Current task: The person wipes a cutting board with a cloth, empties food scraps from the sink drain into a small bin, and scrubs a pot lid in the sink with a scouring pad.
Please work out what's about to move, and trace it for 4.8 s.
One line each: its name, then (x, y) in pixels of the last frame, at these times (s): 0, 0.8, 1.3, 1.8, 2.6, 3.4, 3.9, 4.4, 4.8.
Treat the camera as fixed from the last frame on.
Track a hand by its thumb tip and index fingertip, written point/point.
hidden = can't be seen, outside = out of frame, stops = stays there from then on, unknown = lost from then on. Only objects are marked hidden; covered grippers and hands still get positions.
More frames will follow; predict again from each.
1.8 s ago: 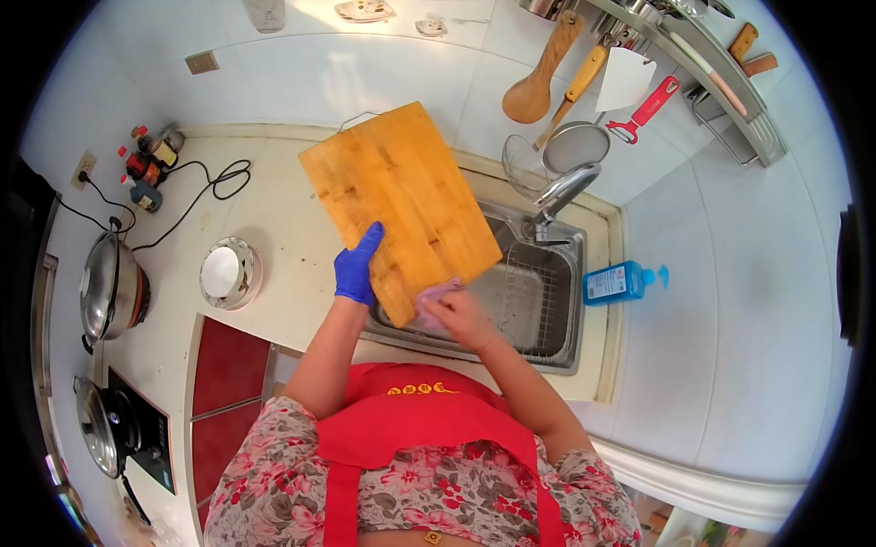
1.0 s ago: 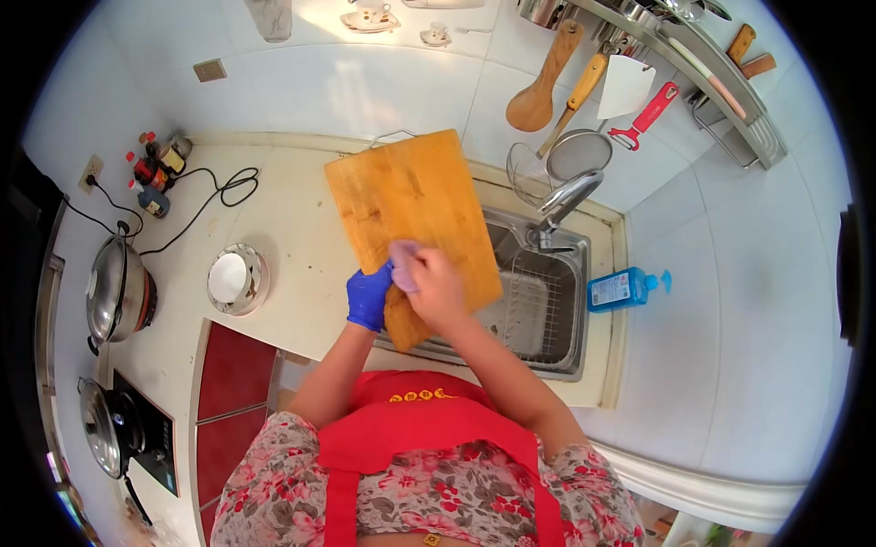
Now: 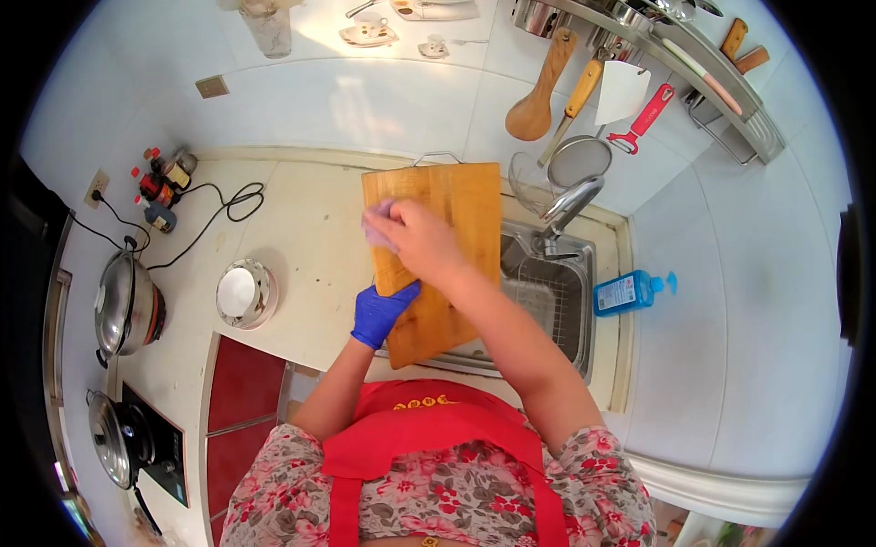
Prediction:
wooden cutting board: (435, 257) (424, 261) (415, 254) (423, 245) hidden (402, 235) (425, 262) (426, 269) (439, 272)
pink cloth: (379, 224) (498, 210) (492, 254) (507, 282) (496, 298) (474, 322) (493, 234) (484, 212) (414, 209)
left hand: (414, 287)/(405, 283) (392, 281)/(393, 273) (381, 271)/(381, 261) (387, 261)/(386, 251) unknown
right hand: (389, 229)/(389, 212) (493, 214)/(493, 201) (487, 257)/(485, 248) (501, 287)/(497, 274) (494, 303)/(493, 286) (481, 314)/(472, 298) (483, 241)/(490, 227) (488, 224)/(494, 195) (423, 224)/(419, 200)

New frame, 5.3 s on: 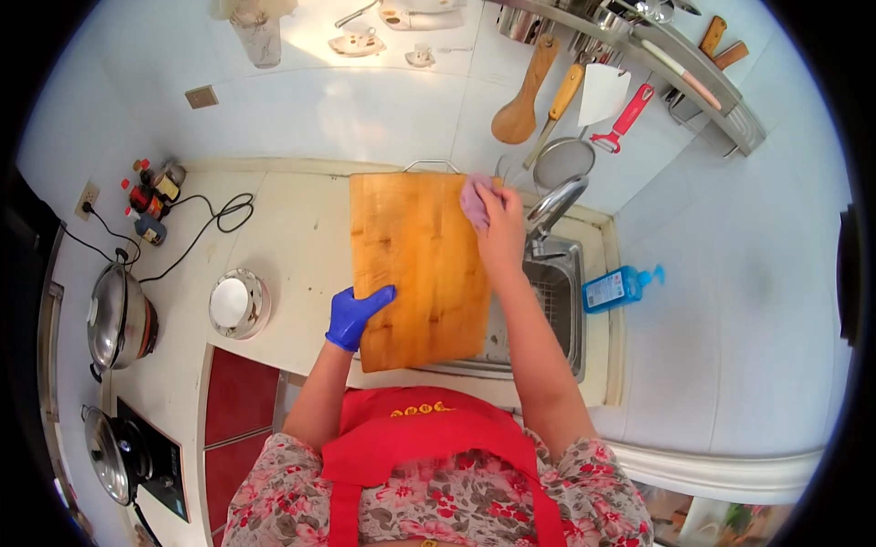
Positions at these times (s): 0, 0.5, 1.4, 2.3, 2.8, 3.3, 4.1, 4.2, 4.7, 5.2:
wooden cutting board: (422, 268) (463, 162) (490, 115) (486, 108) (498, 115) stops
pink cloth: (475, 200) (543, 214) (546, 191) (538, 294) (524, 313) (501, 327) (542, 327) (541, 327) (538, 319) (511, 325)
left hand: (390, 293)/(388, 285) (405, 186)/(403, 176) (435, 131)/(433, 126) (424, 144)/(416, 141) (406, 205)/(404, 211) (444, 282)/(444, 293) (442, 335)/(419, 303) (445, 341)/(422, 311) (438, 346)/(424, 323) (426, 329)/(420, 307)
right hand: (486, 220)/(483, 190) (532, 194)/(525, 194) (537, 165)/(535, 172) (543, 284)/(539, 274) (529, 304)/(525, 295) (509, 318)/(502, 309) (541, 337)/(537, 326) (540, 339)/(535, 328) (536, 327)/(530, 320) (517, 327)/(516, 324)

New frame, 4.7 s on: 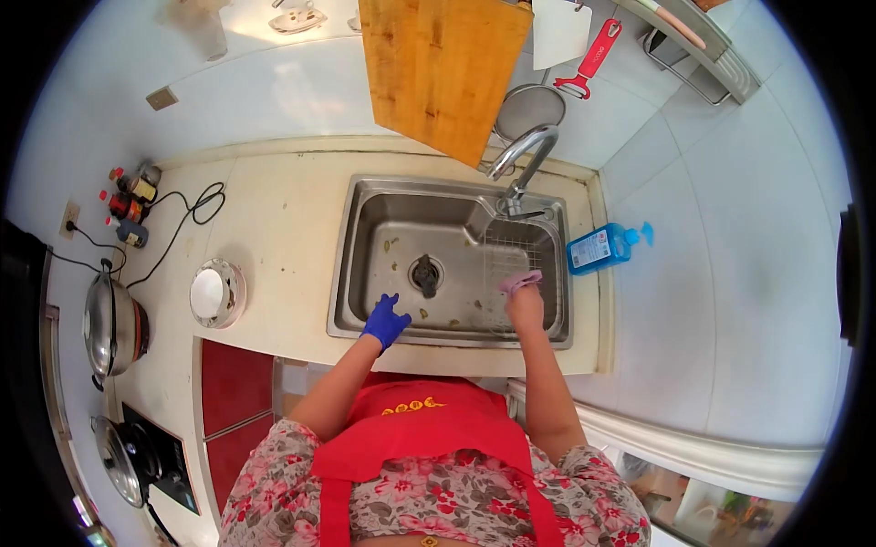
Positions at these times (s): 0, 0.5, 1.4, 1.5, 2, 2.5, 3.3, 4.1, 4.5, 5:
pink cloth: (519, 283) (491, 291) (507, 278) stops
dark scouring pad: (426, 275) (426, 275) (426, 275) (426, 275) (455, 268) (445, 282) (409, 295) (418, 266) (464, 241) (443, 266)
left hand: (410, 317)/(395, 294) (396, 301)/(390, 278) (405, 305)/(405, 292) (399, 301)/(396, 288) (385, 303)/(382, 300) (408, 291)/(408, 274) (387, 292)/(393, 281) (384, 275)/(386, 258) (383, 239)/(379, 216) (397, 274)/(396, 255)
right hand: (512, 293)/(506, 285) (492, 294)/(492, 290) (477, 277)/(478, 260) (440, 281)/(440, 263) (452, 272)/(453, 266) (438, 290)/(446, 275) (410, 285)/(416, 288) (421, 268)/(421, 255) (467, 249)/(468, 234) (445, 271)/(445, 255)

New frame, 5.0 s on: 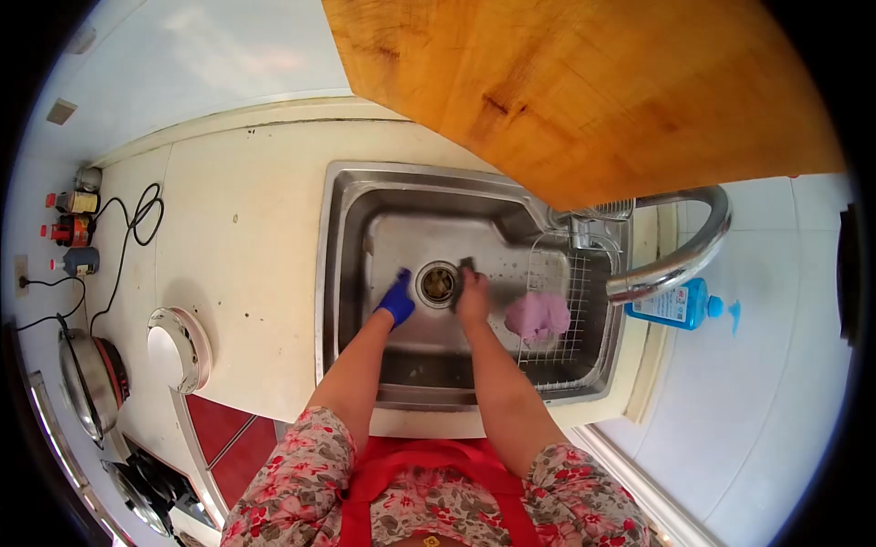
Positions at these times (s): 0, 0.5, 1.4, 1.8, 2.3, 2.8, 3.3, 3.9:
dark scouring pad: (463, 278) (452, 287) (476, 260) (498, 256) (499, 247) (496, 244) (501, 253) (470, 249)
left hand: (401, 290)/(399, 262) (409, 327)/(410, 334) (400, 272)/(403, 241) (416, 300)/(424, 281) (415, 355)/(412, 345) (438, 284)/(437, 278) (424, 299)/(411, 278) (415, 313)/(414, 302)
right hand: (466, 289)/(467, 267) (425, 368)/(427, 359) (486, 271)/(490, 261) (463, 293)/(463, 287) (499, 266)/(506, 264) (495, 265)/(498, 263) (460, 292)/(459, 286) (471, 273)/(483, 256)

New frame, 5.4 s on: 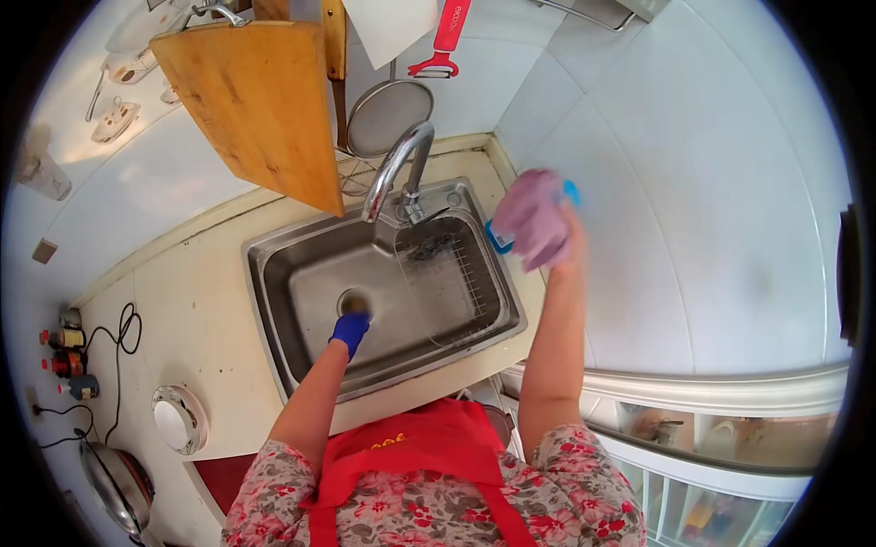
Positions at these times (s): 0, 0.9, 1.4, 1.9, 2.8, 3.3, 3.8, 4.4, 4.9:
metal drain strainer basket: (355, 305) (355, 305) (355, 307) (336, 313) (438, 429) (478, 465) (487, 455) (484, 451) (506, 466)
left hand: (367, 322)/(370, 315) (340, 332)/(339, 322) (330, 318)/(334, 317) (331, 313)/(339, 304) (442, 409)/(462, 415) (484, 449)/(492, 454) (497, 446)/(489, 449) (498, 444)/(491, 446) (501, 454)/(498, 459)
right hand: (563, 202)/(542, 196) (358, 328)/(356, 324) (360, 320)/(360, 319) (350, 332)/(350, 332) (428, 456)/(428, 455) (472, 484)/(474, 484) (492, 466)/(490, 464) (488, 462)/(485, 461) (502, 480)/(502, 481)

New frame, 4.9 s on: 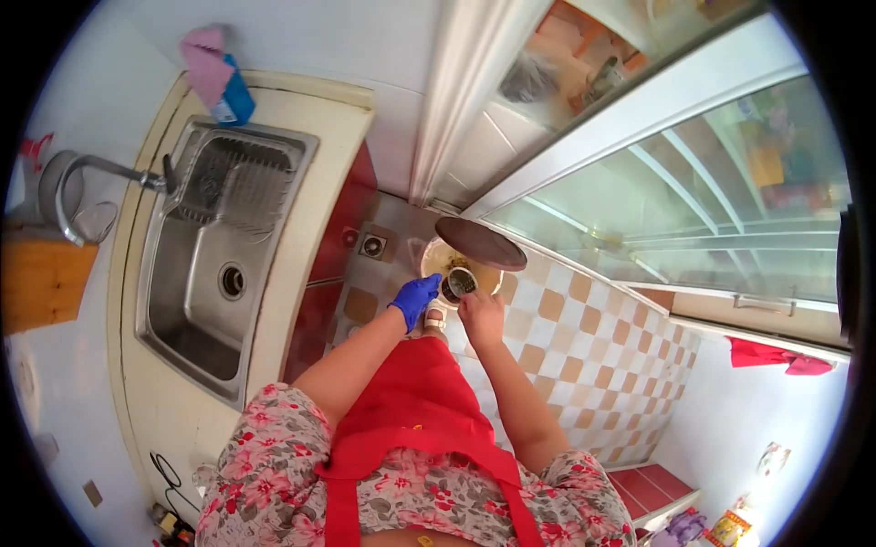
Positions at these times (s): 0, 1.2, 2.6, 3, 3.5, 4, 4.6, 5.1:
metal drain strainer basket: (460, 283) (213, 288) (224, 292) stops
stack of patterned plates with white bowl: (214, 492) (214, 492) (214, 492) (214, 492) (208, 499) (167, 466) (149, 453) (139, 456)
left hand: (437, 276)/(445, 282) (203, 319)/(207, 320) (148, 367)/(171, 363) (209, 456)/(214, 444) (230, 485)/(230, 483) (192, 457)/(194, 455) (173, 446)/(173, 440) (156, 422)/(152, 417)
right hand: (468, 302)/(468, 304) (217, 292)/(217, 291) (174, 334)/(173, 310) (187, 420)/(187, 415) (198, 438)/(199, 428) (197, 403)/(198, 393) (206, 371)/(209, 357) (210, 363)/(212, 349)

